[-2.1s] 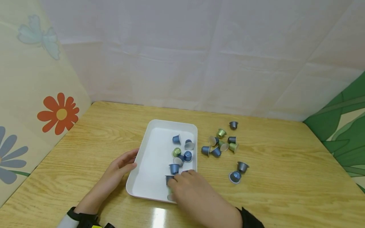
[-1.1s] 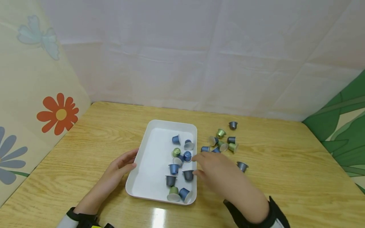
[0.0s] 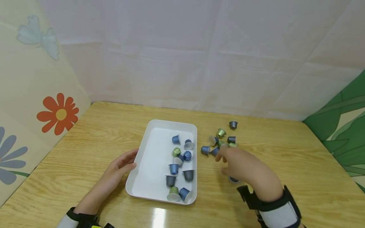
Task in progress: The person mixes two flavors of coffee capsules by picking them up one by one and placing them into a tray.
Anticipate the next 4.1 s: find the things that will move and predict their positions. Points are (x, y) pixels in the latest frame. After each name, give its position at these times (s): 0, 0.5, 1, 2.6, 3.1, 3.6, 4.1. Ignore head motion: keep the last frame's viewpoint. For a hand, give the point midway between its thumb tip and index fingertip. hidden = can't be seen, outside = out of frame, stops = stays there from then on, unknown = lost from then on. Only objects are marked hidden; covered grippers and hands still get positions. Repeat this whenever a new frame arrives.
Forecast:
dark gray coffee capsule: hidden hidden (241, 168) (241, 159) (235, 153) (228, 150) (216, 151)
right hand: (226, 168) (238, 163) (246, 163) (248, 157) (240, 153) (233, 149) (223, 150)

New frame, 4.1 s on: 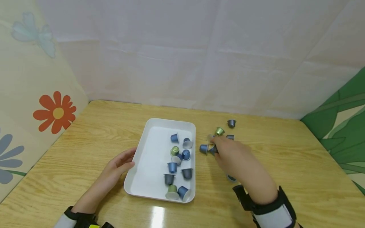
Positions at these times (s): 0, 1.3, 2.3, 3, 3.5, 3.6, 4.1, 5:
dark gray coffee capsule: (214, 149) (186, 162) hidden hidden hidden hidden hidden hidden
right hand: (221, 149) (194, 161) (187, 168) (186, 170) (186, 171) (186, 171) (184, 172) (181, 178)

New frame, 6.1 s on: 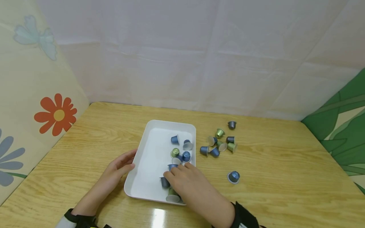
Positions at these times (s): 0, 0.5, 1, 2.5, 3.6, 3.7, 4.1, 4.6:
right hand: (179, 182) (180, 182) (180, 177) (204, 168) (234, 172) (236, 173) (236, 177) (238, 179)

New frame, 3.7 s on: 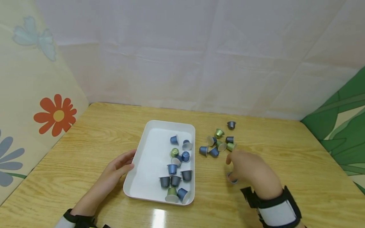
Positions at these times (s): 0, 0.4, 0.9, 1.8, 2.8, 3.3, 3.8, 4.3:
blue coffee capsule: (232, 178) (232, 178) (229, 177) (229, 177) (220, 167) (213, 162) (201, 159) (189, 160)
right hand: (235, 173) (236, 177) (237, 179) (238, 176) (227, 168) (220, 163) (209, 159) (198, 163)

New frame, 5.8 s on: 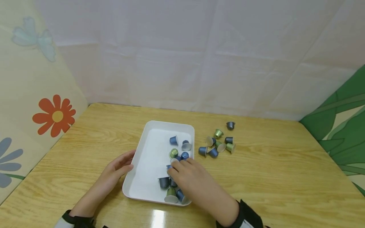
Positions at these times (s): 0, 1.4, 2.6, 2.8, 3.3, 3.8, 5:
right hand: (180, 176) (183, 168) (209, 152) (213, 151) (217, 150) (218, 153) (218, 158)

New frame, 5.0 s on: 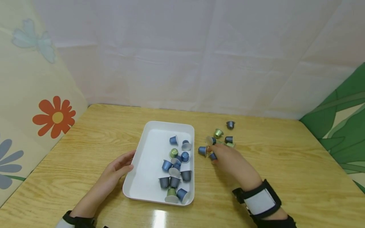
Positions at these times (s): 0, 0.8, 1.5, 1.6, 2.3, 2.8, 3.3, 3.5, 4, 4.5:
blue coffee capsule: (213, 156) (214, 156) (208, 156) (206, 156) (197, 158) (191, 162) (181, 173) (180, 177) hidden hidden
right hand: (218, 158) (219, 158) (212, 158) (211, 158) (201, 160) (194, 165) (186, 176) (185, 179) (181, 186) (181, 186)

